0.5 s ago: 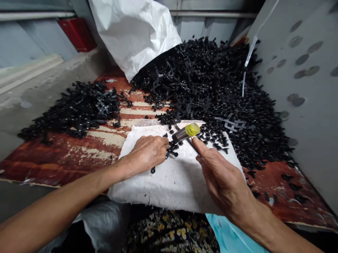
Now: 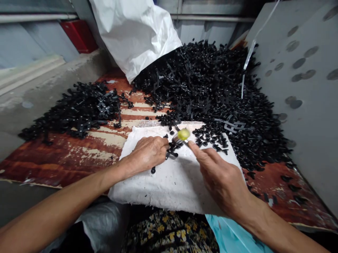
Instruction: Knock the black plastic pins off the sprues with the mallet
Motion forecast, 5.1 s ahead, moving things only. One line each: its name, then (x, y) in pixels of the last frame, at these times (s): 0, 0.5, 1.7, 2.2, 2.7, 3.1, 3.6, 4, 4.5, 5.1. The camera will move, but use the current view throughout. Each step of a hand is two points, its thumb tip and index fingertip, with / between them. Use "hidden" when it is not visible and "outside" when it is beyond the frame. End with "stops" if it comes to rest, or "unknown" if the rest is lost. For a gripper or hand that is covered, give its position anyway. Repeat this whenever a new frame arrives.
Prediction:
mallet with yellow and black head: (188, 143) (184, 145) (199, 139) (192, 141) (188, 146) (187, 145) (215, 157) (219, 155) stops
black plastic lattice sprue: (167, 153) (167, 154) (167, 151) (166, 152) (166, 154) (164, 155) (170, 162) (180, 159) (183, 158) (184, 159)
left hand: (165, 146)/(163, 155) (165, 146)/(162, 156) (165, 146)/(161, 152) (165, 146)/(162, 153) (164, 146)/(164, 155) (163, 148)/(157, 157) (172, 150)/(180, 145) (186, 152)/(185, 145) (188, 151)/(185, 141) (190, 150)/(184, 142)
right hand: (205, 162)/(190, 139) (206, 163)/(185, 140) (212, 162)/(198, 136) (209, 161)/(191, 140) (208, 165)/(189, 144) (212, 164)/(191, 146) (223, 167)/(210, 149) (223, 165)/(213, 146) (224, 165)/(215, 146) (226, 165)/(216, 146)

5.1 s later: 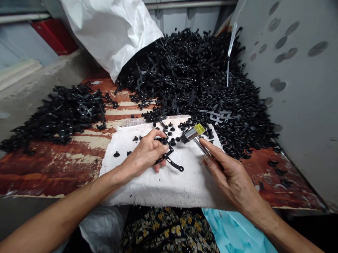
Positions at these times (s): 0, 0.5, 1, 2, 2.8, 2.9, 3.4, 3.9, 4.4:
mallet with yellow and black head: (202, 147) (202, 147) (200, 149) (197, 133) (212, 147) (212, 147) (207, 148) (200, 156) (193, 153)
black plastic lattice sprue: (166, 155) (166, 156) (164, 154) (165, 152) (165, 150) (166, 150) (168, 155) (173, 161) (179, 160)
left hand: (172, 146)/(167, 138) (171, 146)/(167, 138) (167, 146)/(167, 138) (164, 145)/(169, 137) (170, 143)/(169, 149) (170, 144)/(169, 150) (172, 148)/(170, 150) (176, 146)/(168, 138) (176, 161)/(175, 165)
right hand: (207, 157)/(197, 139) (207, 158)/(197, 139) (206, 159)/(194, 141) (210, 156)/(191, 130) (215, 155)/(206, 139) (216, 155)/(207, 139) (211, 157)/(201, 142) (193, 162)/(190, 143) (191, 158)/(185, 145)

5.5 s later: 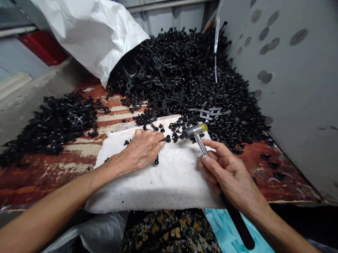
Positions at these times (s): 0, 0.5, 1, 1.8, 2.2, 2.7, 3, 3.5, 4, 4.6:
mallet with yellow and black head: (204, 151) (204, 151) (204, 151) (202, 150) (192, 147) (178, 135) (177, 136) (181, 138) (194, 148) (197, 151)
black plastic lattice sprue: (159, 150) (159, 150) (159, 149) (160, 149) (159, 155) (159, 156) (159, 156) (159, 157) (155, 162) (157, 161)
left hand: (164, 143)/(158, 150) (165, 143)/(158, 150) (165, 142)/(158, 149) (165, 143)/(158, 148) (164, 143)/(158, 150) (164, 142)/(158, 151) (163, 144)/(158, 152) (163, 143)/(158, 150) (160, 148)/(155, 156) (163, 146)/(157, 155)
right hand: (201, 154)/(198, 143) (201, 154)/(197, 143) (201, 154)/(197, 144) (199, 153)/(197, 143) (196, 154)/(185, 138) (198, 153)/(176, 133) (199, 153)/(174, 132) (200, 153)/(182, 136) (211, 164)/(193, 147) (205, 161)/(192, 141)

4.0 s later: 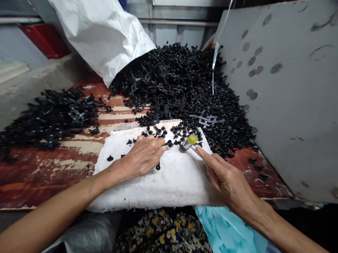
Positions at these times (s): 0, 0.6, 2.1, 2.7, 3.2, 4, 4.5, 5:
mallet with yellow and black head: (195, 150) (199, 152) (184, 157) (183, 159) (204, 151) stops
black plastic lattice sprue: (160, 160) (162, 160) (179, 177) (173, 173) (168, 169) stops
left hand: (165, 147)/(159, 155) (168, 146)/(161, 155) (166, 196)/(179, 196) (190, 203)/(194, 211) (174, 150)/(169, 159) (175, 149)/(169, 155) stops
right hand: (210, 165)/(194, 149) (206, 161)/(195, 143) (181, 161)/(175, 151) (184, 164)/(178, 155) (201, 151)/(199, 146) unknown

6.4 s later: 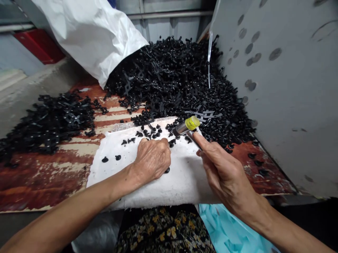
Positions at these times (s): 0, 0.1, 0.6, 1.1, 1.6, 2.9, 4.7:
mallet with yellow and black head: (192, 136) (191, 136) (183, 139) (187, 141) (205, 159) (215, 164) (198, 156)
black plastic lattice sprue: hidden hidden hidden hidden hidden (150, 172) (113, 156)
left hand: (164, 148)/(162, 154) (164, 147)/(163, 153) (164, 149)/(163, 153) (164, 148)/(162, 154) (102, 77)/(95, 71) (149, 151)/(141, 152) (130, 129)/(132, 123)
right hand: (206, 158)/(192, 133) (205, 158)/(189, 134) (204, 158)/(185, 133) (202, 157)/(187, 139) (205, 160)/(201, 150) (205, 164)/(205, 158) (191, 164)/(189, 155)

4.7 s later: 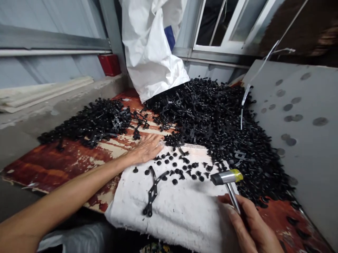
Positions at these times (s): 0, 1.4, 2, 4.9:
mallet with yellow and black head: (233, 199) (216, 160) (219, 209) (212, 209)
left hand: (164, 146)/(165, 140) (182, 204)/(190, 187) (206, 152)/(207, 145) (294, 158)/(293, 149)
right hand: (226, 206)/(220, 193) (217, 168)/(214, 168) (238, 225)/(223, 212) (221, 207)/(224, 198)

